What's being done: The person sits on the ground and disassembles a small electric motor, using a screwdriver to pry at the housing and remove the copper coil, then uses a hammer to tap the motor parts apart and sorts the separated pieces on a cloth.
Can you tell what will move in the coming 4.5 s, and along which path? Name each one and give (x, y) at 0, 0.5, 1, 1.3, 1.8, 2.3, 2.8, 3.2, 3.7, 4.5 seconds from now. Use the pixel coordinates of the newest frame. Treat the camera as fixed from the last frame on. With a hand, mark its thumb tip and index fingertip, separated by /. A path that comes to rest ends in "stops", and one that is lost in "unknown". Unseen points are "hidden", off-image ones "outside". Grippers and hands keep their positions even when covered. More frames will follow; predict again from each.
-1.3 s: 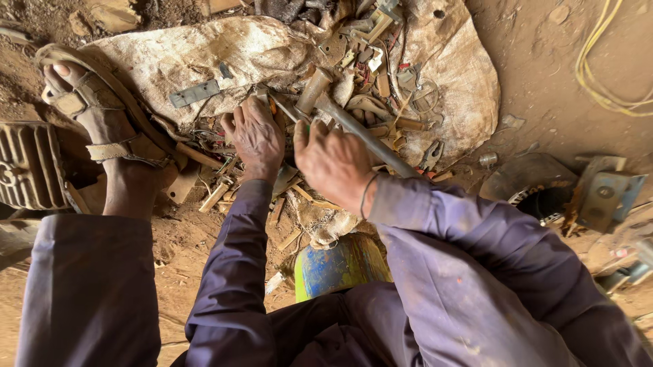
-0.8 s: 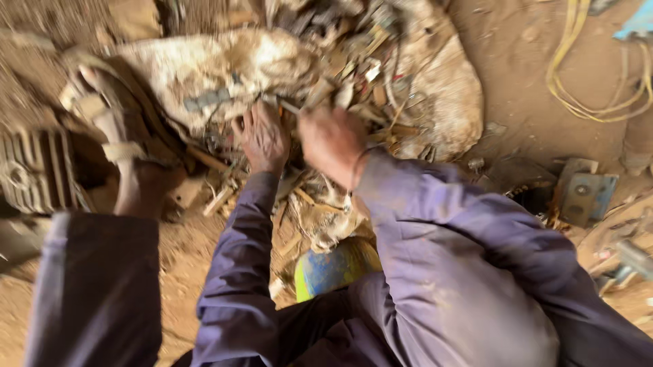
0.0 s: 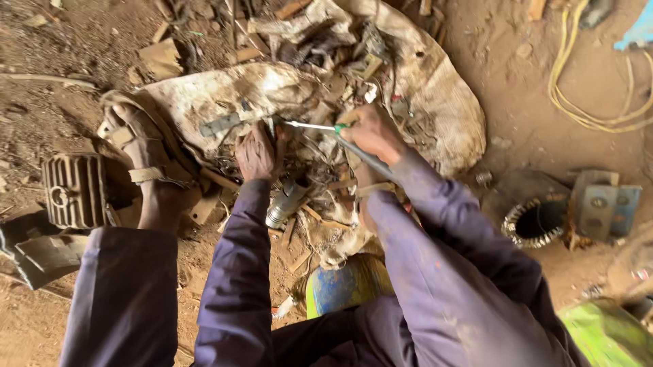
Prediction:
green-handled screwdriver: (329, 127) (331, 129) (315, 133) (304, 135) (316, 134) (329, 136) (334, 140) (354, 115) hidden hidden
small motor with copper coil: (271, 128) (274, 128) (276, 126) (276, 122) (277, 125) (276, 125) (275, 132) (284, 141) (342, 221) outside
left hand: (290, 117)/(264, 105) (290, 118)/(267, 110) (294, 119)/(267, 109) (295, 117)/(276, 126) (296, 110)/(279, 123) (294, 112)/(275, 119) (291, 121)/(269, 118) (295, 142)/(280, 128) (349, 260)/(340, 201) outside/(392, 361)
right hand: (337, 132)/(334, 126) (345, 133)/(344, 132) (327, 142)/(324, 124) (318, 148)/(316, 132) (319, 136)/(321, 138) (336, 137)/(336, 131) (344, 144)/(346, 141) (364, 120)/(366, 114) (392, 215)/(376, 189) outside

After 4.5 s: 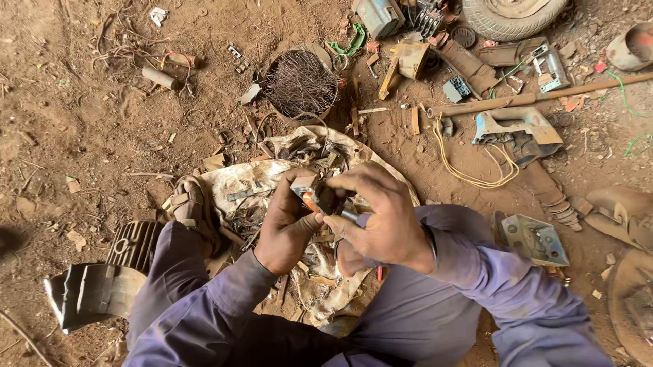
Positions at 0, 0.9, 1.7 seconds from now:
small motor with copper coil: (309, 194) (323, 189) hidden
left hand: (325, 216)/(315, 178) (327, 208)/(310, 175) (311, 252)/(310, 251)
right hand: (329, 218)/(333, 183) (336, 204)/(336, 167) (353, 186)/(356, 167)

